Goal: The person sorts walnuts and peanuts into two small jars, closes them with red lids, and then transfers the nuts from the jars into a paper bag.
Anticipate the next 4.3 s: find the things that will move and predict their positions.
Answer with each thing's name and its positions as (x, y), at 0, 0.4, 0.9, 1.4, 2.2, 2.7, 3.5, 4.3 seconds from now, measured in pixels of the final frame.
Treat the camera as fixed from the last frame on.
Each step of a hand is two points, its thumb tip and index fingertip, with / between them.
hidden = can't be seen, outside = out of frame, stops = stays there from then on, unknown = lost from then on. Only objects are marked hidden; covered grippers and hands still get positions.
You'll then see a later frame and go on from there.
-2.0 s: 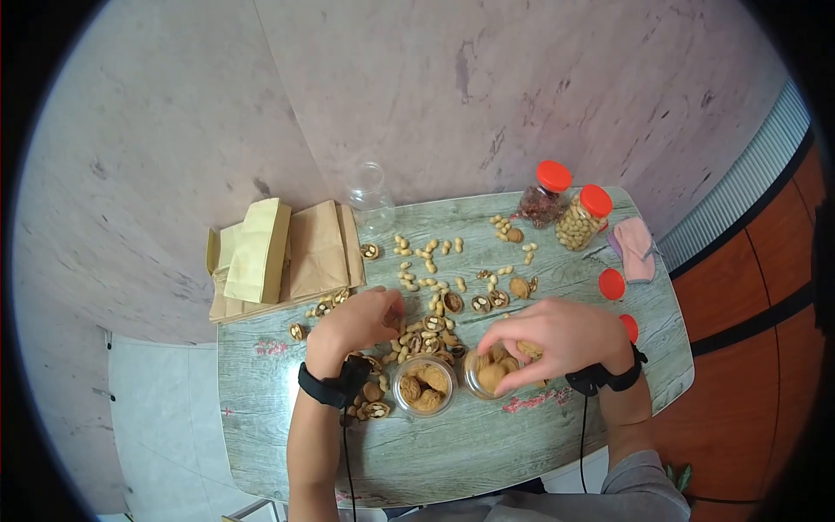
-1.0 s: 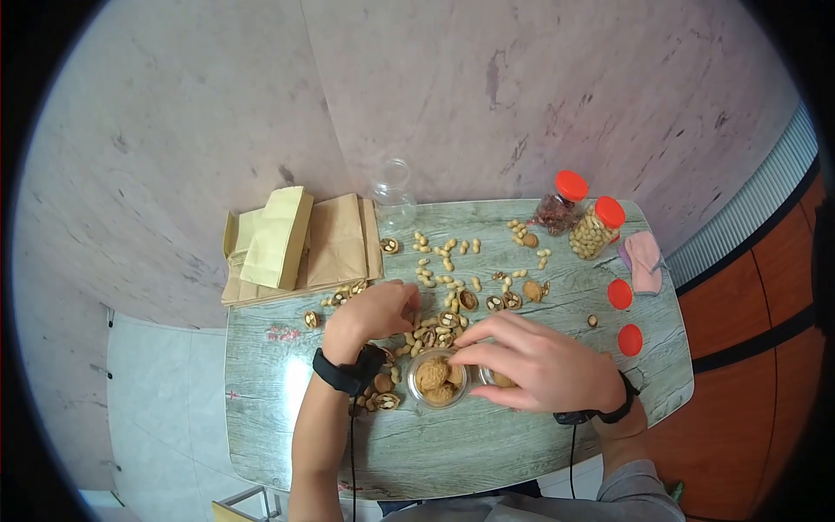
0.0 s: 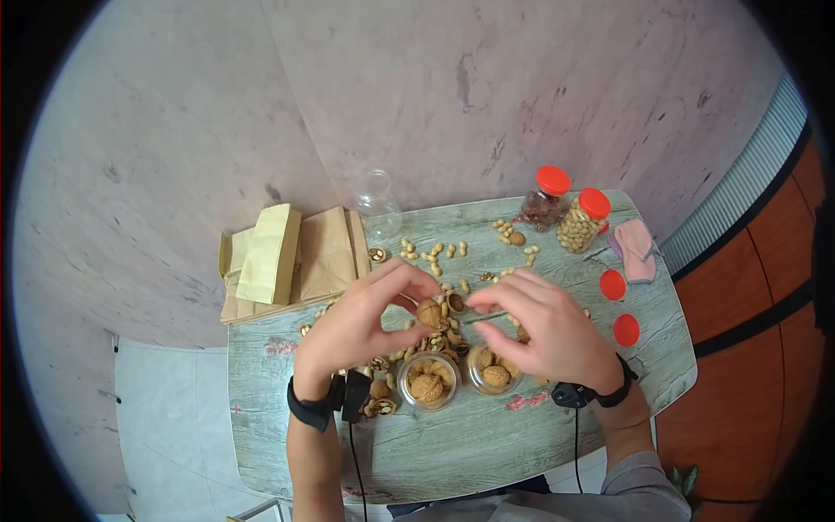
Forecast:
red jar lid: (612, 284) (612, 284) (612, 284) (612, 284) (628, 284) (674, 343) (668, 369) (500, 377)
red jar lid: (626, 329) (626, 329) (626, 329) (626, 329) (626, 329) (634, 353) (649, 412) (419, 382)
whole walnut: (429, 313) (479, 343) (497, 353) (500, 354) (500, 354) (500, 354) (500, 354) hidden
left hand: (425, 331)/(434, 292) (473, 356)/(470, 295) (449, 328)/(445, 301) (401, 341)/(391, 317) (503, 501)/(503, 479) (632, 346)/(642, 322) (640, 427)/(659, 385) (429, 414)/(409, 358)
right hand: (483, 334)/(475, 308) (490, 365)/(486, 326) (503, 363)/(503, 349) (594, 286)/(602, 264) (620, 300)/(623, 275) (663, 353)/(670, 337) (655, 380)/(669, 348) (492, 407)/(483, 344)

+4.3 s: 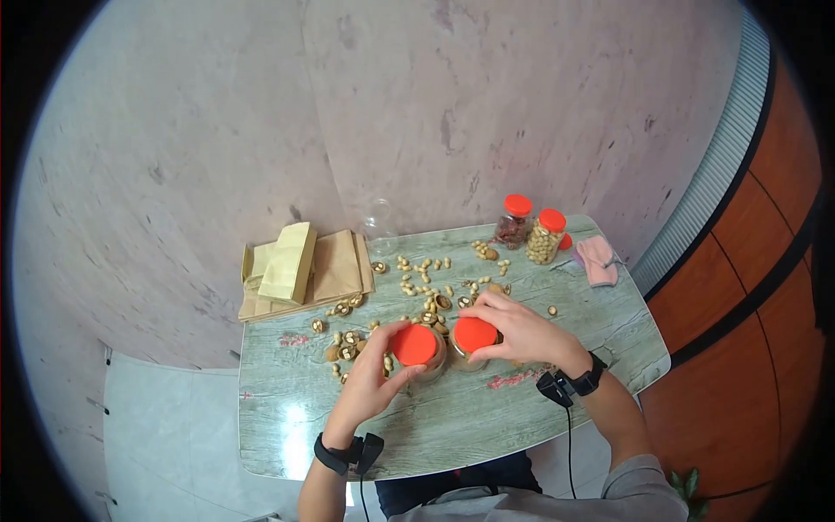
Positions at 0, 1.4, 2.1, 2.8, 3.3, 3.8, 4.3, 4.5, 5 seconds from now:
clear plastic jar of walnuts: (470, 350) (477, 348) (498, 367) stops
red jar lid: (475, 334) (482, 336) (500, 355) (491, 356) (489, 355) (497, 356) (488, 359) (489, 357) (482, 361)
left hand: (421, 370)/(406, 323) (455, 369)/(453, 318) (509, 383)/(486, 343) (508, 383)/(486, 345) (508, 384)/(485, 345) stops
right hand: (472, 363)/(462, 314) (489, 356)/(462, 320) (513, 383)/(488, 341) (499, 378)/(502, 328) (490, 358)/(503, 321) (491, 347)/(522, 323) (505, 379)/(485, 340) (490, 366)/(500, 336) (500, 377)/(486, 337)

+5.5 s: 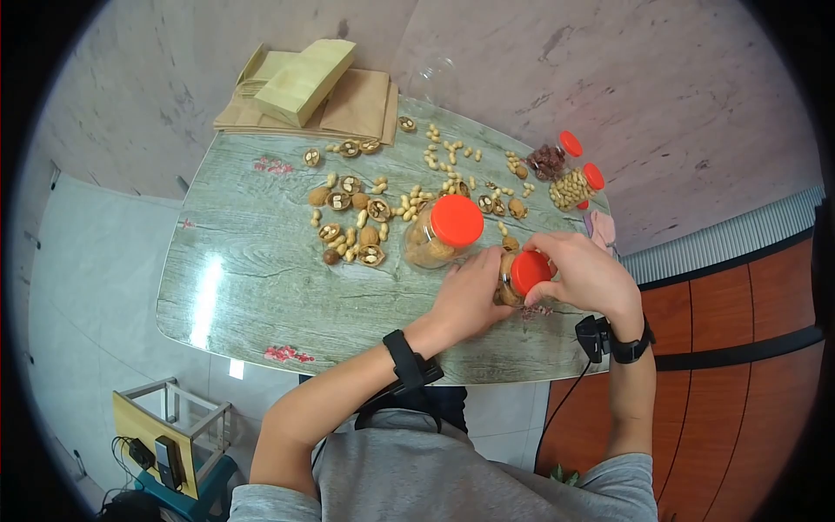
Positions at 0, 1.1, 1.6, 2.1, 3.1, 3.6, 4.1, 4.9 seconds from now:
clear plastic jar of walnuts: (513, 282) (538, 213) (506, 136) stops
red jar lid: (531, 273) (576, 194) (523, 115) stops
red jar lid: (457, 221) (457, 221) (458, 220) (476, 222) stops
left hand: (511, 313)/(502, 256) (479, 330)/(463, 296) (460, 268)/(441, 197) (471, 268)/(452, 203) (462, 269)/(448, 206) (464, 268)/(448, 206) (468, 269)/(452, 208) (459, 270)/(455, 212)
right hand: (532, 299)/(539, 254) (562, 207)/(574, 181) (511, 119)/(529, 108) (481, 252)/(456, 197) (473, 252)/(475, 195) (465, 249)/(477, 203) (475, 257)/(480, 202) (454, 231)/(485, 206)

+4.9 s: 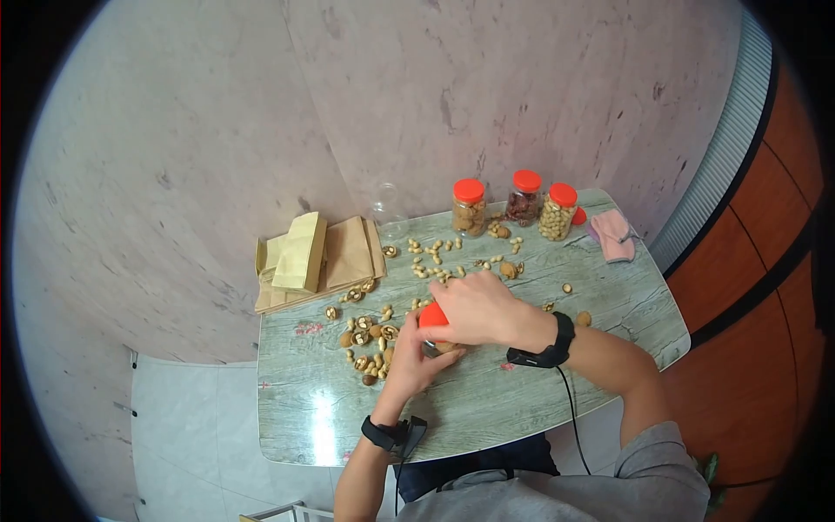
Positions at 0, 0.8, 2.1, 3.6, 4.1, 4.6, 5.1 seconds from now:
clear plastic jar of walnuts: (440, 341) (437, 339) (470, 245) (442, 204) stops
clear plastic jar of walnuts: (468, 213) (468, 213) (468, 213) (481, 196) stops
red jar lid: (468, 189) (468, 189) (468, 189) (483, 178) stops
red jar lid: (436, 318) (435, 319) (474, 224) (443, 187) stops
left hand: (461, 354)/(436, 313) (462, 352)/(433, 313) (496, 251)/(457, 226) (462, 210)/(431, 191) (461, 212)/(420, 190) (323, 246)/(285, 228) (294, 280)/(261, 267)
right hand: (423, 337)/(449, 301) (430, 346)/(458, 316) (506, 215)/(523, 208) (479, 194)/(485, 175) (502, 236)/(507, 232) (507, 249)/(509, 244) (500, 285)/(501, 277)

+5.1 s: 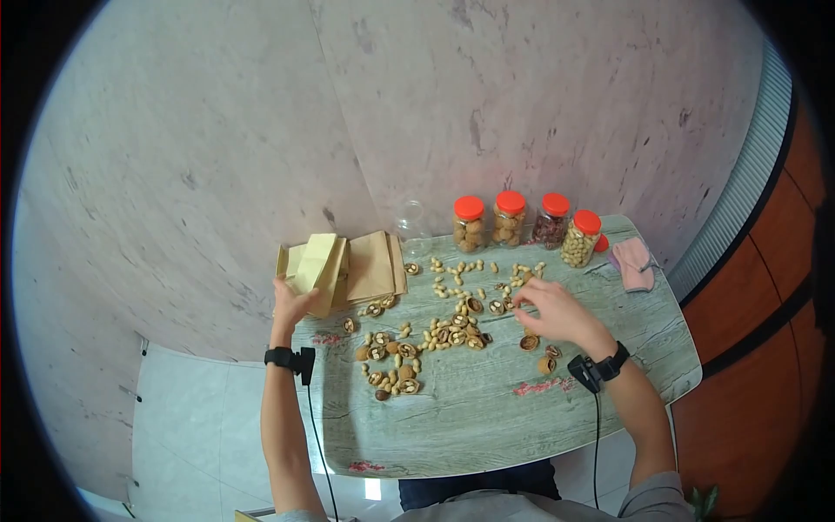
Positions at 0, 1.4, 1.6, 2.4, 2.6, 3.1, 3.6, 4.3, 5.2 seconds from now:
small yellowish paper bag: (317, 271) (326, 344) (325, 355) (336, 358) (335, 358) (397, 327) (413, 304) (389, 314) (390, 296)
left hand: (314, 289)/(282, 273) (332, 376)/(316, 340) (326, 384)/(311, 352) (338, 388)/(322, 355) (338, 387)/(319, 352) (390, 373)/(369, 317) (391, 338)/(389, 294) (384, 357)/(388, 302) (410, 327)/(398, 300)
right hand: (520, 312)/(521, 303) (377, 337)/(366, 313) (357, 340)/(345, 322) (372, 338)/(352, 327) (385, 351)/(375, 340) (430, 286)/(423, 269) (437, 268)/(438, 245) (441, 285)/(430, 262) (463, 298)/(456, 288)

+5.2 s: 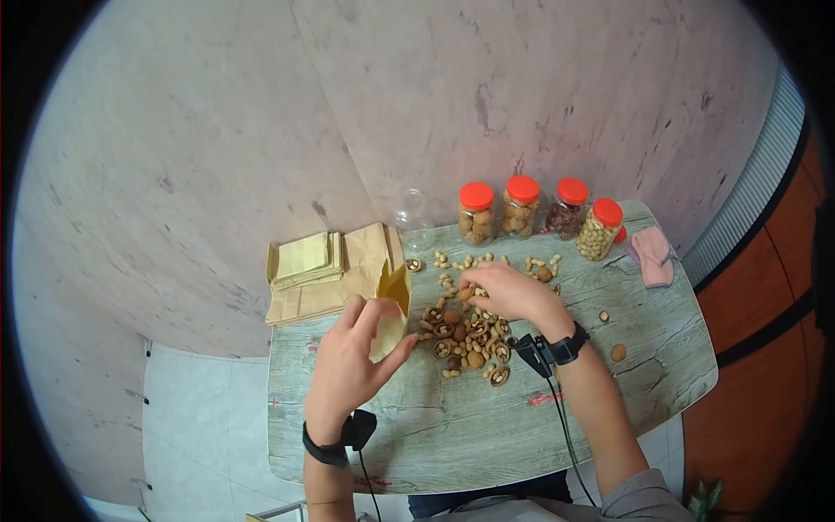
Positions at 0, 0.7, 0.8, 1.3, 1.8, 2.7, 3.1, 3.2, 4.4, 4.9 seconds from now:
small yellowish paper bag: (389, 311) (364, 315) (366, 315) (378, 319) (369, 325) stops
handful of cracked walnuts: (467, 294) (472, 306) (470, 306) (475, 309) (454, 303) (394, 286) (375, 296) (374, 296) hidden hidden
left hand: (414, 347)/(399, 316) (351, 318)/(329, 308) (353, 311)/(338, 303) (356, 312)/(344, 308) (460, 347)/(459, 331) (436, 351)/(441, 316) (406, 384)/(416, 368) (382, 388)/(390, 369) (334, 310)/(327, 296) (381, 324)/(362, 296)
right hand: (473, 301)/(465, 289) (478, 310)/(474, 300) (474, 312)/(471, 300) (476, 316)/(466, 304) (483, 335)/(474, 315) (380, 304)/(373, 269) (365, 315)/(354, 281) (364, 315)/(353, 281) (362, 297)/(347, 284) (354, 269)/(345, 265)

